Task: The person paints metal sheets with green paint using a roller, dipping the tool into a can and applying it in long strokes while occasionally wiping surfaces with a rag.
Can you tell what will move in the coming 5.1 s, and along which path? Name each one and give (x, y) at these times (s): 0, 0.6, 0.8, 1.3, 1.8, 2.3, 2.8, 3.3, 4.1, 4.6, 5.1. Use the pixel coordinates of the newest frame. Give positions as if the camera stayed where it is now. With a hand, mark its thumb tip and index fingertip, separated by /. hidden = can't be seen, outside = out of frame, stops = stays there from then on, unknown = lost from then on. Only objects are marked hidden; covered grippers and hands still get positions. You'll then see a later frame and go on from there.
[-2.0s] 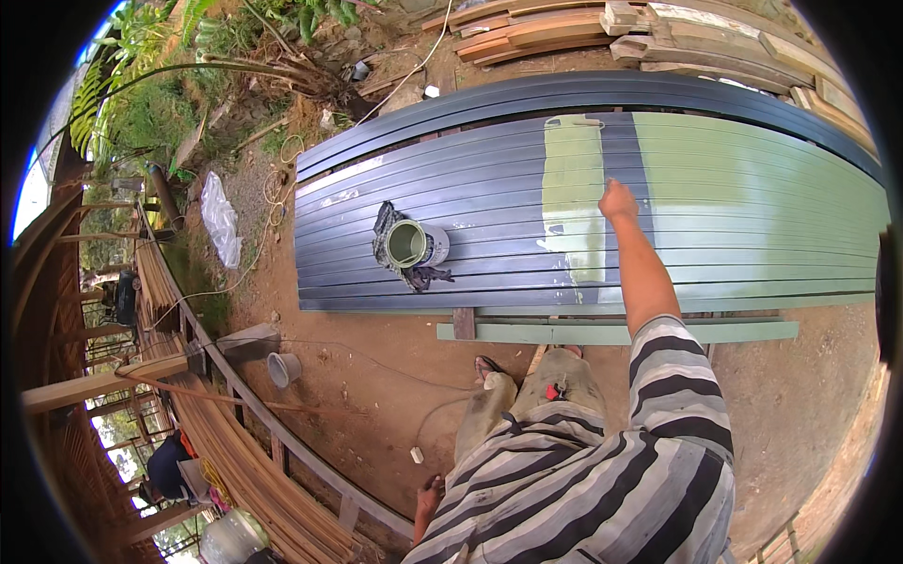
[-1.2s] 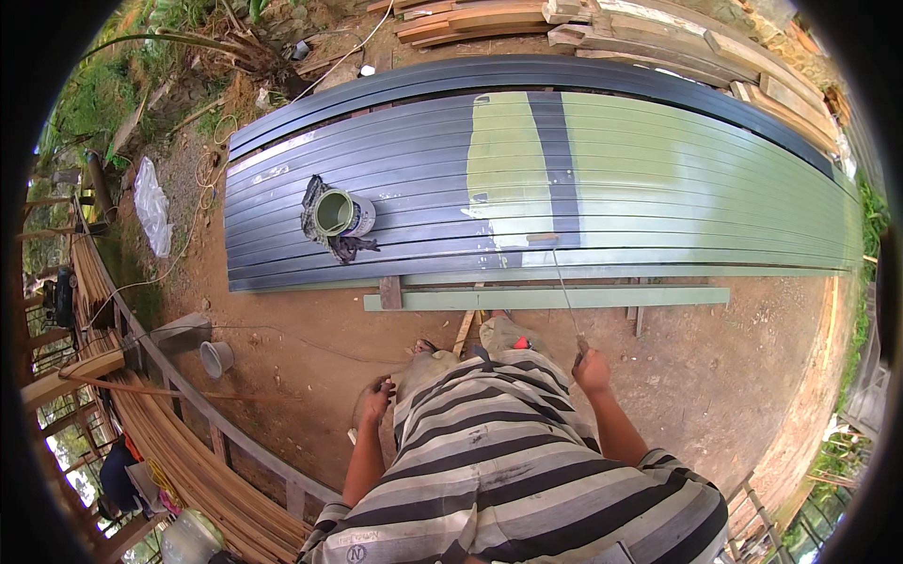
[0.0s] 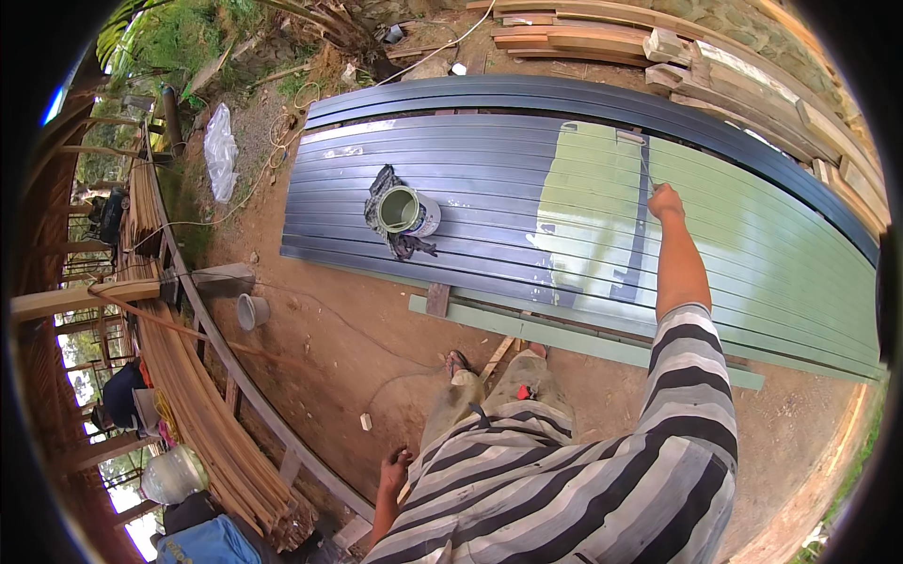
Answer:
long-handled paint roller: (643, 161) (640, 298) (622, 361) (651, 286) (661, 165) (656, 289) (639, 353) (631, 370) (646, 162) (638, 167) (632, 232)
left hand: (407, 452)/(407, 447) (411, 424)/(413, 419) (407, 403)/(408, 398) (398, 401)/(400, 395) (395, 440)/(395, 436) (410, 406)/(411, 400) (401, 392)/(404, 388) (402, 408)/(405, 402) (402, 446)/(401, 443) (410, 442)/(411, 438) (420, 447)/(421, 443)
right hand: (656, 197)/(659, 191) (652, 368)/(654, 349) (619, 432)/(626, 413) (650, 350)/(655, 331) (677, 201)/(674, 196) (666, 359)/(668, 338) (634, 416)/(640, 399) (629, 436)/(636, 417) (660, 201)/(657, 195) (651, 215)/(650, 201) (646, 301)/(645, 279)

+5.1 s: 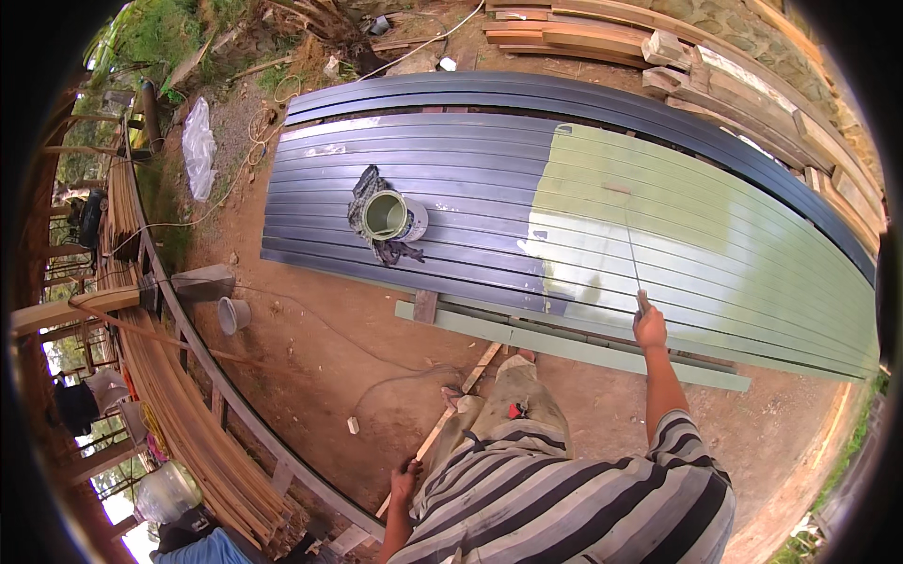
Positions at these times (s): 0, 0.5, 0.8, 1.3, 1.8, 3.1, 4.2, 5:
long-handled paint roller: (631, 244) (670, 191) (659, 176) (652, 307) (618, 414) (673, 179) (595, 372) (621, 158)
left hand: (415, 460)/(415, 455) (411, 440)/(410, 435) (408, 446)/(407, 441) (427, 448)/(429, 441) (436, 486)/(436, 481) (452, 474)/(450, 469) (407, 494)/(410, 491) (387, 474)/(387, 469)
right hand: (642, 314)/(642, 292) (679, 244)/(681, 225) (673, 222)/(672, 209) (657, 365)/(662, 349) (621, 463)/(628, 447) (685, 223)/(685, 207) (595, 424)/(602, 405) (636, 195)/(637, 182)

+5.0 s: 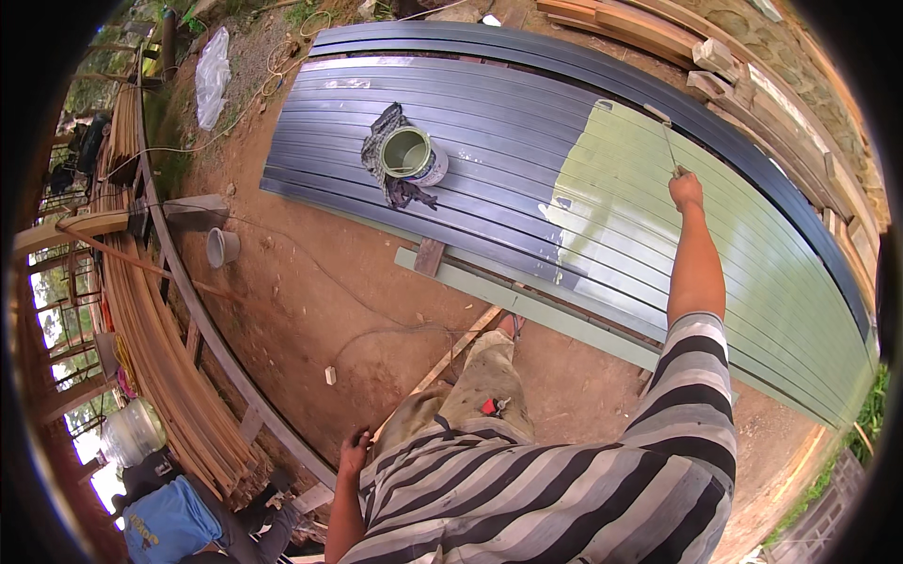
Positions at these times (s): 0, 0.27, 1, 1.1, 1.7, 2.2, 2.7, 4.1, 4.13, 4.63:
long-handled paint roller: (669, 142) (650, 170) (581, 315) (592, 265) (613, 148) (613, 146) (580, 206) (390, 184) (388, 177) (375, 179)
left hand: (368, 431)/(368, 425) (365, 409)/(366, 404) (360, 345)/(364, 339) (360, 362)/(363, 356) (383, 446)/(384, 443) (370, 423)/(371, 418) (370, 412)/(373, 408) (363, 372)/(367, 369) (363, 374)/(368, 372) (322, 339)/(329, 337)
right hand: (679, 182)/(680, 169) (651, 227)/(655, 209) (569, 385)/(581, 363) (583, 334)/(594, 311) (617, 202)/(620, 187) (615, 194)/(618, 179) (578, 271)/(585, 251) (428, 189)/(430, 179) (421, 176)/(427, 168) (393, 181)/(406, 172)

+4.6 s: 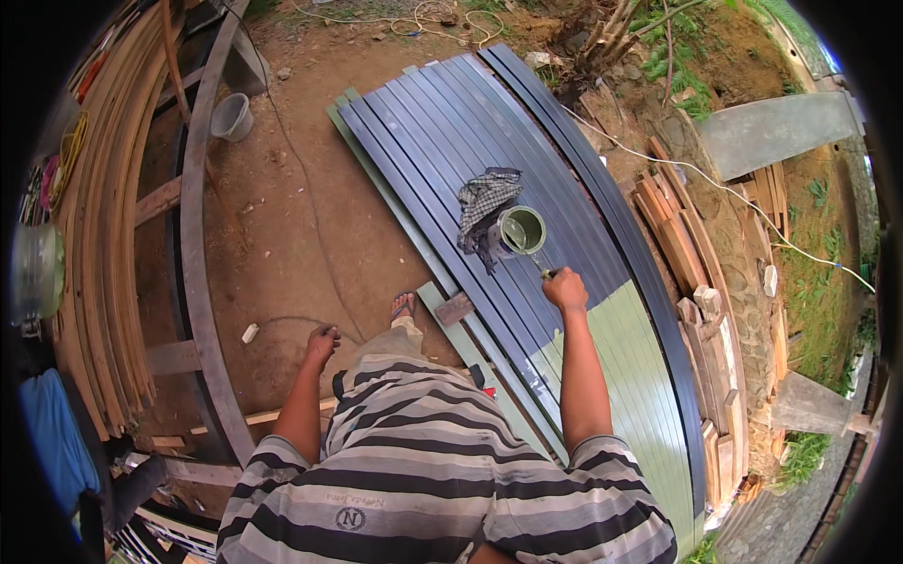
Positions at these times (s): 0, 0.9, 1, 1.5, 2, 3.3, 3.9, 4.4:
long-handled paint roller: (531, 257) (536, 231) (539, 236) (558, 272) (557, 342) (528, 356) (531, 381) (632, 306)
left hand: (334, 327)/(337, 327) (353, 330)/(354, 330) (357, 330)/(358, 331) (372, 313)/(371, 312) (370, 315)/(369, 314) (363, 231)/(362, 231) (364, 268)/(362, 268) (362, 328)/(357, 322)
right hand: (552, 278)/(556, 275) (556, 269)/(560, 256) (555, 288)/(561, 275) (558, 352)/(566, 336) (538, 388)/(550, 377) (490, 416)/(504, 400) (486, 437)/(504, 425) (607, 331)/(611, 323)

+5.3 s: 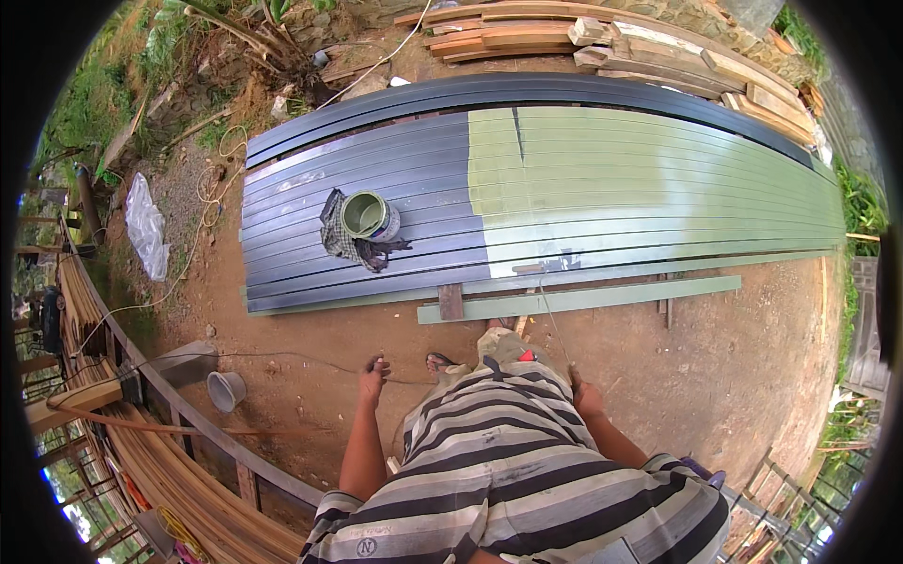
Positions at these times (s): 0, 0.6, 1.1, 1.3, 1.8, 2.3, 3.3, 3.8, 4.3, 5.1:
long-handled paint roller: (552, 319) (549, 222) (532, 125) (538, 146) (565, 311) (580, 325) (561, 180) (557, 131) (596, 296) (607, 309)
left hand: (382, 360)/(383, 357) (379, 418)/(381, 416) (395, 425)/(393, 421) (396, 435)/(396, 431) (379, 407)/(380, 403) (378, 433)/(380, 431) (400, 393)/(399, 391) (405, 449)/(404, 447) (386, 355)/(386, 354) (372, 344)/(373, 342)
right hand: (577, 389)/(574, 366) (573, 289)/(570, 263) (551, 157)/(547, 145) (564, 192)/(559, 177) (588, 377)/(589, 355) (601, 387)/(603, 366) (582, 234)/(579, 214) (580, 166)/(574, 155) (629, 365)/(626, 343) (622, 379)/(624, 359)

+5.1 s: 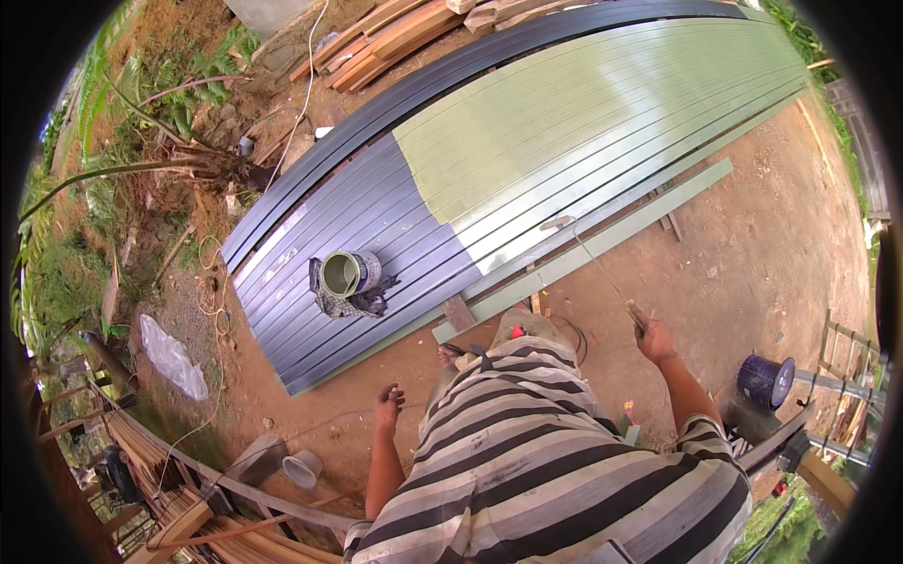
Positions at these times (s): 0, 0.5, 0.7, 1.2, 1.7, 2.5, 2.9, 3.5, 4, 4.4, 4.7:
long-handled paint roller: (597, 264) (605, 258) (600, 262) (611, 251) (602, 243) (605, 244) (644, 317) (585, 240) (479, 107) (451, 116) (472, 148)
left hand: (395, 388)/(397, 385) (410, 419)/(412, 416) (426, 415)/(428, 412) (424, 402)/(426, 399) (419, 399)/(419, 396) (425, 392)/(426, 389) (432, 392)/(434, 390) (431, 387)/(432, 383) (447, 437)/(446, 434) (468, 451)/(468, 447) (447, 415)/(445, 410)
right hand: (639, 327)/(634, 306) (657, 306)/(648, 288) (642, 295)/(634, 284) (661, 296)/(651, 276) (655, 289)/(644, 270) (655, 296)/(646, 275) (676, 334)/(665, 322) (635, 294)/(627, 272) (514, 127)/(506, 124) (484, 137)/(476, 132) (515, 182)/(503, 170)

